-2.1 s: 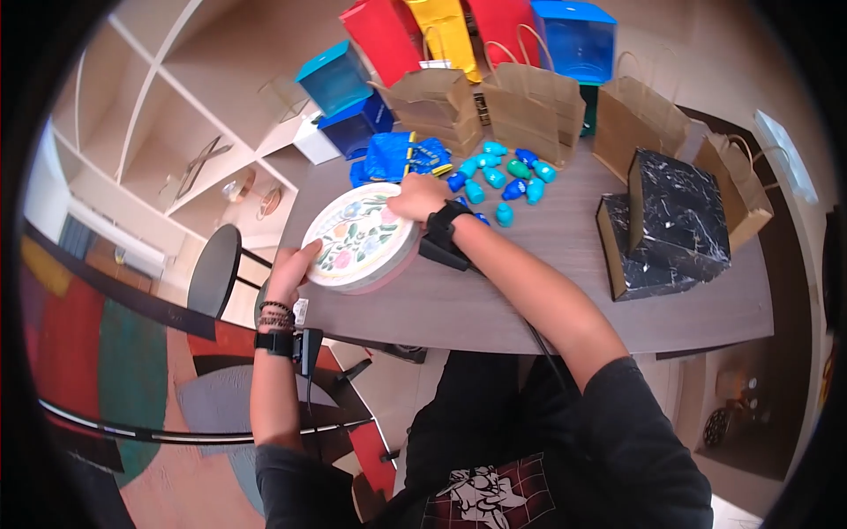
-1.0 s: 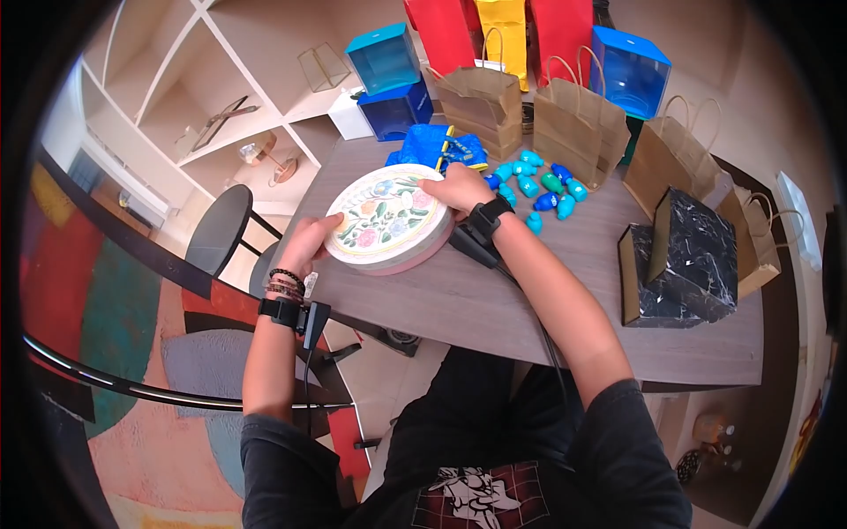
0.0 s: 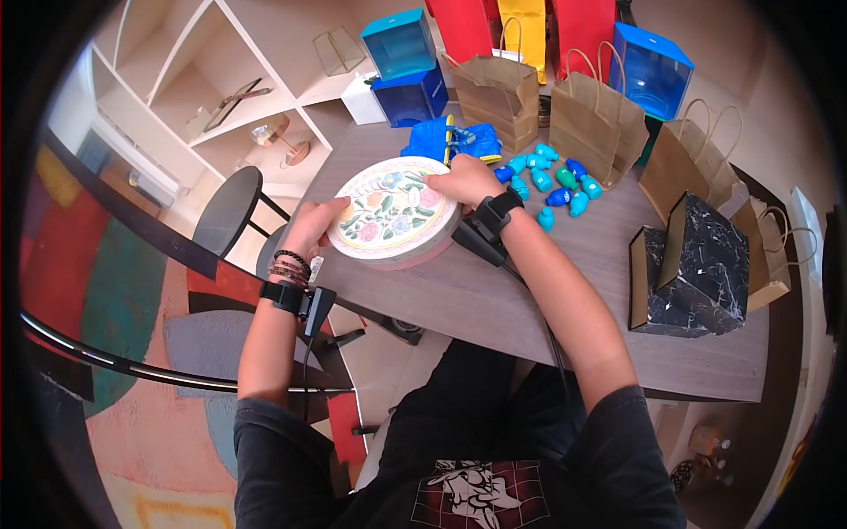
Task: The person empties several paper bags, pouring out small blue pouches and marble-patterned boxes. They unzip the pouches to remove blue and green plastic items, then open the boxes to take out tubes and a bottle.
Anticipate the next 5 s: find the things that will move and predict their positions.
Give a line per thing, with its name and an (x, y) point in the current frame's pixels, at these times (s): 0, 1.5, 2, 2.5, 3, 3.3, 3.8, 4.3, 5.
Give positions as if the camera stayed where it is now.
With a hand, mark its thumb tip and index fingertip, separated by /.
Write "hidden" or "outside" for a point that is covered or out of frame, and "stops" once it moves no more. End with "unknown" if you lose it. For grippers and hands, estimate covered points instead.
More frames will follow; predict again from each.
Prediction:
floral oval lid: (390, 206) (380, 203) (290, 174) (312, 207) stops
pink oval box: (401, 251) (404, 256) (404, 256) (394, 219) (399, 220) stops
handful of blue and green plastic items: hidden hidden (407, 216) (407, 216) (407, 216) (417, 216) (433, 209) (424, 187) (499, 188)
left hand: (343, 199)/(342, 216) (323, 188)/(335, 205) (246, 198)/(266, 195) (282, 223)/(290, 233) (357, 221)/(345, 199) (426, 234)/(428, 196) (435, 226)/(439, 198) (442, 203)/(432, 179) (508, 185)/(507, 159)
right hand: (428, 182)/(443, 184) (415, 162)/(430, 172) (416, 162)/(442, 178) (440, 185)/(458, 186) (453, 190)/(459, 194) (445, 175)/(462, 181) (441, 159)/(461, 167) (464, 129)/(479, 141) (505, 100)/(514, 117)

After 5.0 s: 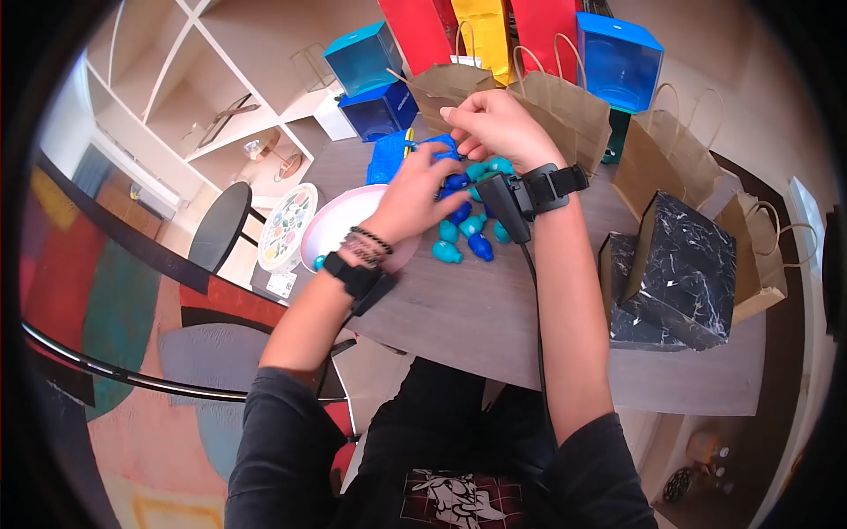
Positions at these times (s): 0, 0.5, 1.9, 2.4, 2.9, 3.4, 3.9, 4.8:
pair of teal plastic items: (322, 263) (349, 265) (389, 246) (449, 183) (458, 193) hidden hidden hidden
left hand: (458, 198)/(456, 171) (337, 269)/(332, 248) (386, 261)/(403, 237) (458, 206)/(460, 169) (403, 248)/(407, 224) (491, 323)/(499, 302) (630, 315)/(616, 293) (637, 282)/(615, 269)
right hand: (441, 112)/(456, 127) (433, 117)/(450, 130) (433, 119)/(449, 134) (433, 121)/(449, 133) (426, 126)/(443, 140) (449, 192)/(470, 195) (732, 333)/(745, 340) (692, 341)/(678, 364)

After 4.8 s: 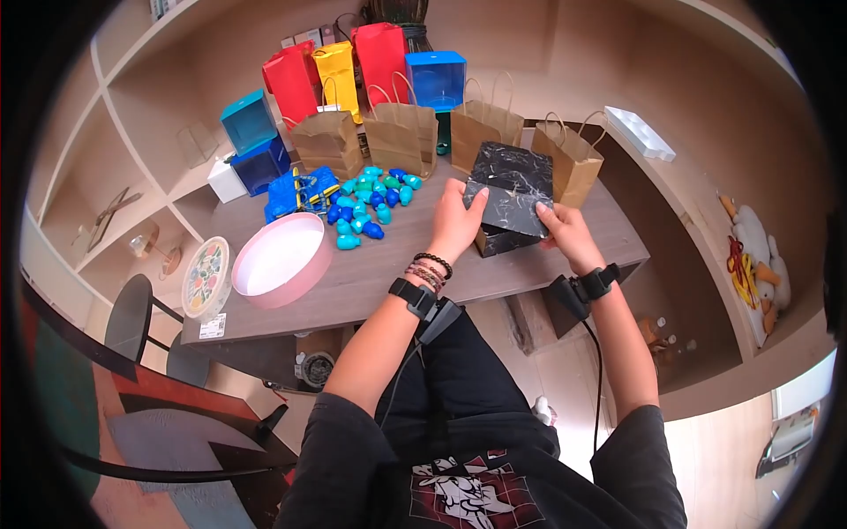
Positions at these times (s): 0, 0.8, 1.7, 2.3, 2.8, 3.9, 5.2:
brown bottle with black cap: hidden (503, 187) (521, 186) (521, 172) (513, 154) (430, 188) (430, 188)
white tube: hidden (499, 176) hidden hidden (526, 160) hidden (393, 233)
left hand: (484, 191)/(467, 193) (490, 191)/(484, 193) (504, 194)/(500, 183) (511, 189)/(506, 179) (520, 170)/(507, 159) (470, 150)/(469, 139) (463, 249)/(447, 226)
right hand: (538, 202)/(542, 225) (517, 142)/(524, 126) (529, 191)/(518, 173) (527, 182)/(525, 161) (528, 175)/(536, 147) (529, 180)/(527, 159) (530, 179)/(526, 170)

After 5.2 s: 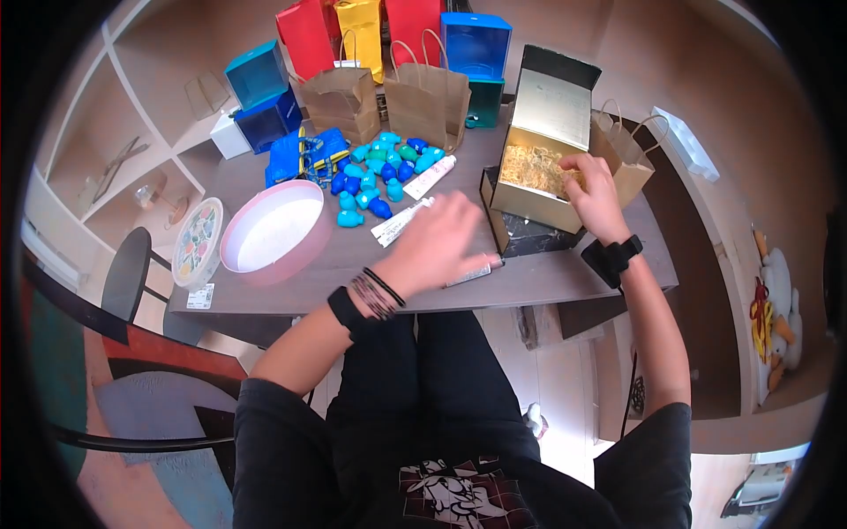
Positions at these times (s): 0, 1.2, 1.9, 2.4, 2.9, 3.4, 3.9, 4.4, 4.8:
black marble box with straw filling: (540, 179) (548, 183) (548, 183) (548, 183) (548, 183) (548, 183) (545, 179) (548, 178) (591, 110)
pair of white tubes with blue caps: hidden hidden hidden hidden (558, 182) (554, 138) (402, 126) (387, 180) (390, 178)
left hand: (480, 249)/(465, 220) (500, 161)/(494, 139) (546, 192)/(529, 191) (553, 184)/(534, 189) (556, 176)/(534, 173) (544, 156)/(532, 136) (401, 141)/(388, 137) (385, 187)/(371, 175) (394, 189)/(376, 169)
right hand: (571, 179)/(567, 166) (543, 196)/(540, 189) (552, 200)/(543, 190) (552, 196)/(542, 187) (551, 200)/(543, 177) (558, 150)/(550, 123) (579, 164)/(582, 152) (586, 172)/(590, 154) (642, 120)/(640, 99)

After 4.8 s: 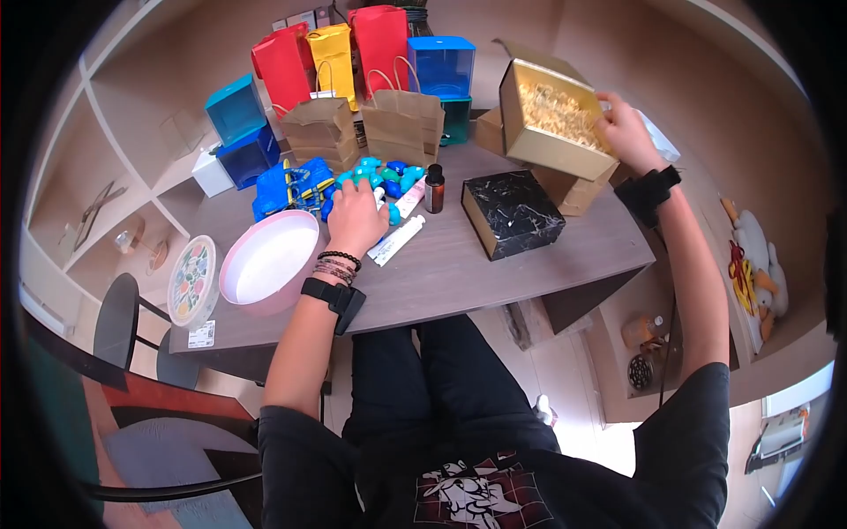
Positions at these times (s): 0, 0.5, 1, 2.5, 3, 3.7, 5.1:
black marble box with straw filling: (556, 116) (687, 123) (649, 223) (622, 222) stops
black marble box: (513, 213) (513, 213) (513, 213) (527, 220) (518, 216) (513, 212) (470, 183)
heap of blue and green plastic items: hidden hidden hidden hidden (513, 208) (510, 199) (474, 180)
left hand: (384, 209)/(365, 192) (406, 188)/(389, 168) (493, 253)/(472, 195) (503, 231)/(487, 248) (506, 162)/(489, 137) (481, 180)/(465, 158) (500, 268)/(497, 255)
right hand: (601, 119)/(597, 99) (717, 140)/(718, 124) (678, 230)/(679, 214) (566, 221)/(565, 226) (540, 211)/(548, 220) (548, 187)/(552, 191) (496, 160)/(508, 146)

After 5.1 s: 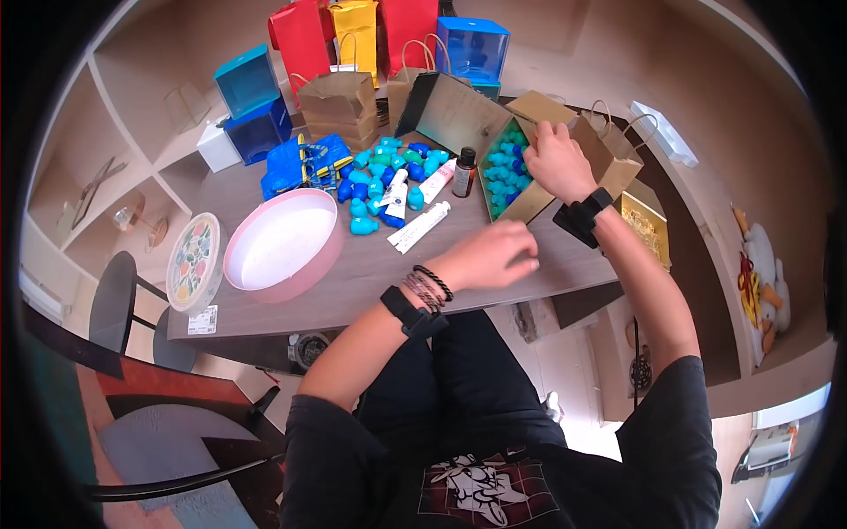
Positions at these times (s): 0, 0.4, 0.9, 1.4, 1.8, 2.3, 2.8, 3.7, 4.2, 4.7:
black marble box: (516, 175) (508, 166) (495, 149) (473, 119) (475, 94) (468, 99) (484, 110) (539, 102) (653, 80) (695, 157)
heap of blue and green plastic items: (507, 169) (500, 166) (492, 157) (485, 143) (474, 160) (454, 184) stops
left hand: (530, 264)/(527, 250) (526, 276)/(531, 246) (525, 260)/(533, 239) (521, 230)/(527, 211) (521, 229)/(526, 210) (522, 226)/(523, 198) (521, 227)/(525, 201) (519, 229)/(526, 208) stops
right hand: (531, 151)/(542, 138) (526, 152)/(511, 123) (515, 136)/(488, 106) (507, 121)/(467, 90) (508, 112)/(466, 81) (503, 111)/(461, 80) (529, 97)/(500, 61) (569, 87)/(564, 78) (690, 89)/(680, 83) (723, 175)/(719, 164)

